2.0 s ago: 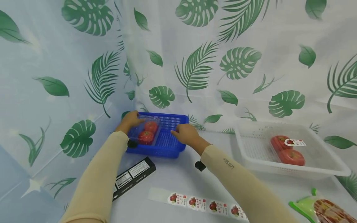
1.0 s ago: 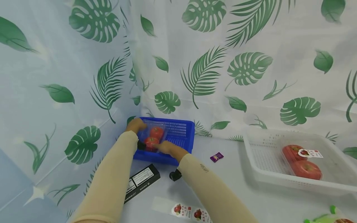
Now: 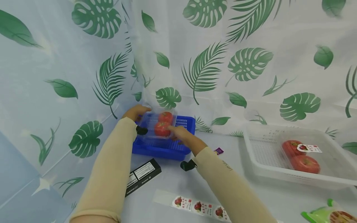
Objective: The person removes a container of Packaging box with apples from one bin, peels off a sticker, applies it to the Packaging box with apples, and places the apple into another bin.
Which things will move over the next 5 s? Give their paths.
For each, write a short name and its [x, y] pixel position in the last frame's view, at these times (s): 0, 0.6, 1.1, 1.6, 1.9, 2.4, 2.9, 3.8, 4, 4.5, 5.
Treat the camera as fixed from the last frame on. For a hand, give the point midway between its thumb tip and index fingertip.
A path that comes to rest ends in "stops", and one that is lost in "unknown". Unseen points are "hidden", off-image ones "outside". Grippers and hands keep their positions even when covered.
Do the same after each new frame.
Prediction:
clear plastic box with two apples: [160, 125] [170, 125] [177, 129] [187, 132] [193, 138] [206, 147] [214, 163] [220, 180] [220, 181] [221, 175] [217, 167]
left hand: [155, 110] [158, 110] [162, 114] [167, 120] [170, 126] [179, 145] [186, 165] [194, 190] [195, 189] [198, 177] [198, 167]
right hand: [175, 129] [192, 127] [202, 128] [216, 131] [225, 134] [239, 137] [243, 148] [251, 163] [251, 165] [249, 165] [249, 163]

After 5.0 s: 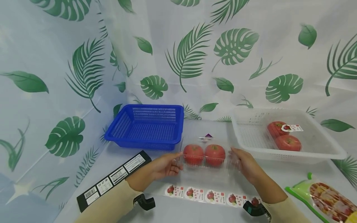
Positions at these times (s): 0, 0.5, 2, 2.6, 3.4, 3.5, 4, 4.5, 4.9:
apple label sticker: [175, 191] [175, 191] [175, 191] [181, 189] [193, 180] [195, 178] [204, 171] [202, 172] [207, 173]
white backing strip of apple stickers: [205, 195] [205, 195] [203, 191] [201, 190] [213, 190] [214, 191] [213, 189] stops
left hand: [188, 156] [189, 166] [173, 190] [181, 185] [204, 170] [205, 169] stops
right hand: [237, 148] [237, 151] [235, 154] [205, 179] [205, 172] [207, 169] [208, 167] [206, 170] [211, 172]

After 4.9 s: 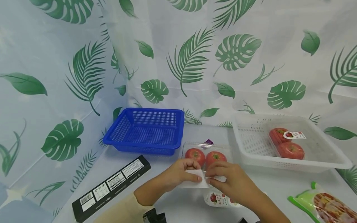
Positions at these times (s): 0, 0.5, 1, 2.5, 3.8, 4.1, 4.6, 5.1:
clear plastic box with two apples: [207, 159] [207, 159] [207, 159] [207, 159] [208, 169] stops
apple label sticker: [207, 180] [208, 181] [212, 183] [220, 173] [210, 162] stops
white backing strip of apple stickers: [211, 196] [210, 196] [214, 197] [206, 205] stops
left hand: [207, 175] [207, 175] [201, 185] [170, 194] [188, 163] stops
right hand: [212, 179] [215, 181] [219, 184] [234, 170] [216, 153] stops

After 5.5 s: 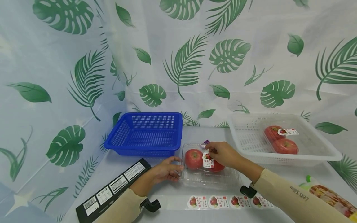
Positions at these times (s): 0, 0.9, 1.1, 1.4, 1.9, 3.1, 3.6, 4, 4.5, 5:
right hand: [212, 152] [212, 158] [213, 159] [213, 164] [217, 167] [222, 162] [228, 169] [231, 169] [244, 166] [239, 160]

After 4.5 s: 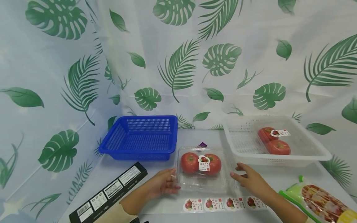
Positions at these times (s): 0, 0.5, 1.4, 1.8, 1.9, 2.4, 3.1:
clear plastic box with two apples: [203, 169] [203, 169] [202, 168] [206, 164] [207, 162] [214, 151] [211, 142]
apple label sticker: [204, 163] [204, 162] [202, 161] [204, 157] [206, 154] [208, 142] [207, 134]
left hand: [182, 171] [179, 170] [176, 164] [179, 158] [181, 155] [192, 141] [195, 134]
right hand: [238, 167] [233, 162] [234, 170] [238, 168] [240, 167] [239, 163] [234, 163]

